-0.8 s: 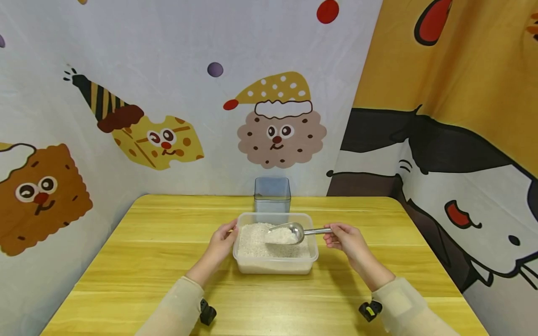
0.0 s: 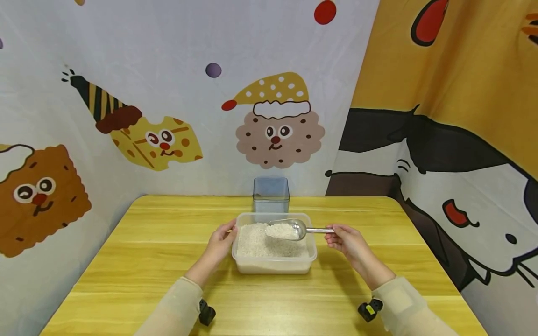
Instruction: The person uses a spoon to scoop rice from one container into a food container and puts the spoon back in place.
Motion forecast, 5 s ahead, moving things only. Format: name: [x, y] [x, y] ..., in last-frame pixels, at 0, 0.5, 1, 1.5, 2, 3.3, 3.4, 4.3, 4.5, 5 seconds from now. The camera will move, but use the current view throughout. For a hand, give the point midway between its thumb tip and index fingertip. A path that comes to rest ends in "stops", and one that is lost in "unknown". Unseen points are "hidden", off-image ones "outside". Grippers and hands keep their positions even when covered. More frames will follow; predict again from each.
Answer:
metal scoop: [298, 230] [298, 219] [301, 194] [305, 187] [305, 184] [301, 181] [299, 181] [297, 187] [297, 189] [298, 199]
right hand: [332, 228] [331, 218] [334, 197] [337, 187] [337, 183] [325, 174] [321, 175] [328, 186] [328, 190] [331, 198]

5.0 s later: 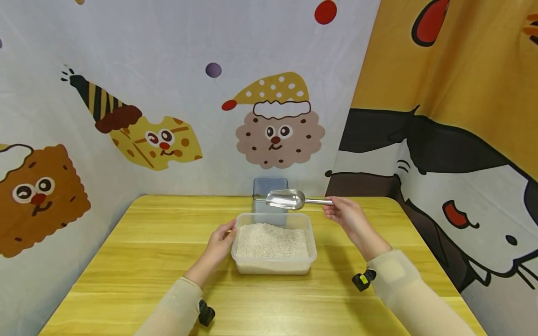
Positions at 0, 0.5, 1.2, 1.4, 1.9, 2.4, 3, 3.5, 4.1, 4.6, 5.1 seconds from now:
metal scoop: [298, 200] [300, 215] [296, 223] [296, 224] [296, 224] [303, 227] [304, 241] [304, 244] [298, 245] [295, 245] [293, 243]
right hand: [331, 199] [333, 210] [325, 218] [323, 219] [322, 220] [321, 223] [314, 229] [323, 228] [321, 229] stops

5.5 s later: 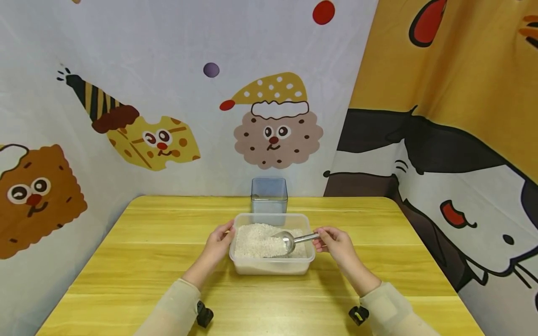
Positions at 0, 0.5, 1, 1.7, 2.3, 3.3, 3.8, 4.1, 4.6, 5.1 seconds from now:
metal scoop: [290, 243] [292, 239] [291, 234] [294, 230] [299, 215] [305, 191] [306, 190] [306, 189] [306, 188] [303, 185]
right hand: [319, 232] [323, 228] [325, 230] [328, 228] [332, 213] [337, 189] [339, 185] [340, 183] [339, 180] [331, 176]

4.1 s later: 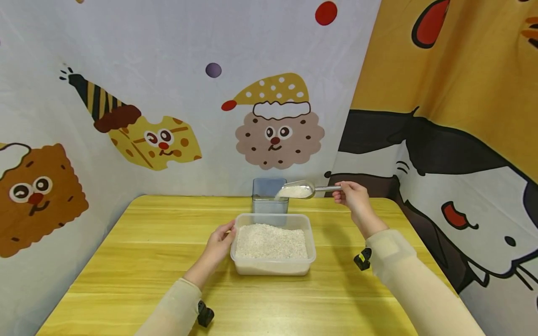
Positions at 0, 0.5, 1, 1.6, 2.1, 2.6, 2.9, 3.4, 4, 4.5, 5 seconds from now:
metal scoop: [308, 189] [308, 188] [304, 186] [299, 183] [302, 190] [303, 202] [301, 211] [294, 221] [282, 223] [279, 229] [278, 234]
right hand: [341, 184] [340, 181] [333, 176] [325, 177] [335, 187] [337, 199] [335, 207] [325, 214] [308, 218] [304, 223] [303, 226]

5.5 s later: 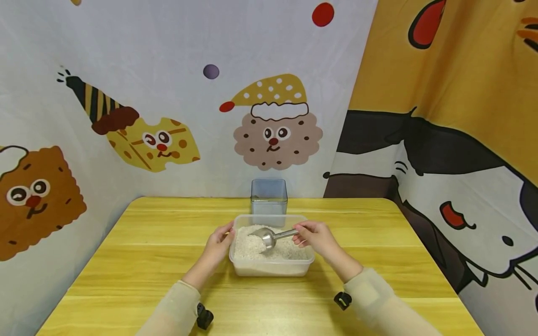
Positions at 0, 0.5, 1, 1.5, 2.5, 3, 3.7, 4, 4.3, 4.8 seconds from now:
metal scoop: [272, 237] [271, 237] [275, 233] [282, 230] [293, 229] [302, 210] [303, 191] [305, 190] stops
right hand: [296, 229] [296, 228] [306, 225] [315, 225] [326, 226] [335, 208] [336, 190] stops

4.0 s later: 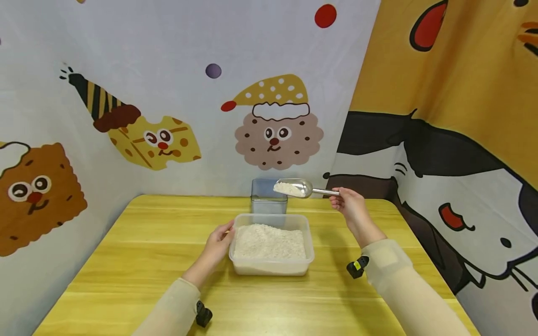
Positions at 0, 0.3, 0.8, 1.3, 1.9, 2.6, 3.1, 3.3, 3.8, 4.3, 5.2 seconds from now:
metal scoop: [305, 189] [306, 189] [308, 191] [307, 190] [304, 189] [296, 189] [301, 191] [301, 194] [297, 211] [294, 226] [292, 239]
right hand: [338, 189] [339, 188] [340, 189] [340, 186] [334, 181] [316, 185] [334, 188] [334, 194] [331, 208] [324, 220] [317, 231]

